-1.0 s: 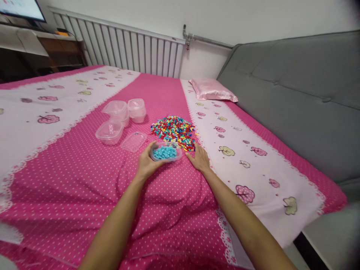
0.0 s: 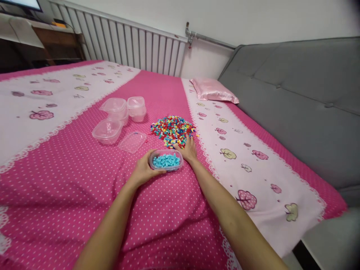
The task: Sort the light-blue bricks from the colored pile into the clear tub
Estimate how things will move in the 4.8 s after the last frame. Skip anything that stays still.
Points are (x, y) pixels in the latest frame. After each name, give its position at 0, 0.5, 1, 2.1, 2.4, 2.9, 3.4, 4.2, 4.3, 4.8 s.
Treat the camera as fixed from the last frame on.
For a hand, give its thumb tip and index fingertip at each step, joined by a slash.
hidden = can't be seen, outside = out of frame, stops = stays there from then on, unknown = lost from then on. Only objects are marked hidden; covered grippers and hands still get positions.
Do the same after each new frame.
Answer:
left hand: (166, 171)/(157, 150) (167, 175)/(161, 153) stops
right hand: (174, 145)/(187, 135) (170, 147)/(169, 142) (192, 143)/(188, 138) (173, 150)/(173, 145) (174, 150)/(176, 149) (172, 150)/(175, 139) (170, 150)/(171, 148) (181, 141)/(190, 137) (181, 139)/(190, 135) (168, 145)/(173, 133)

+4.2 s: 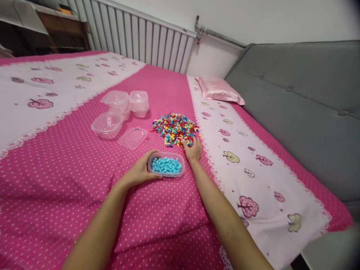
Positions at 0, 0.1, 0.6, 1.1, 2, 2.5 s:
right hand: (184, 140)/(193, 137) (183, 138)/(193, 135) (169, 144)/(175, 131) (170, 138)/(170, 137) (162, 125)/(162, 127) (166, 140)/(162, 143)

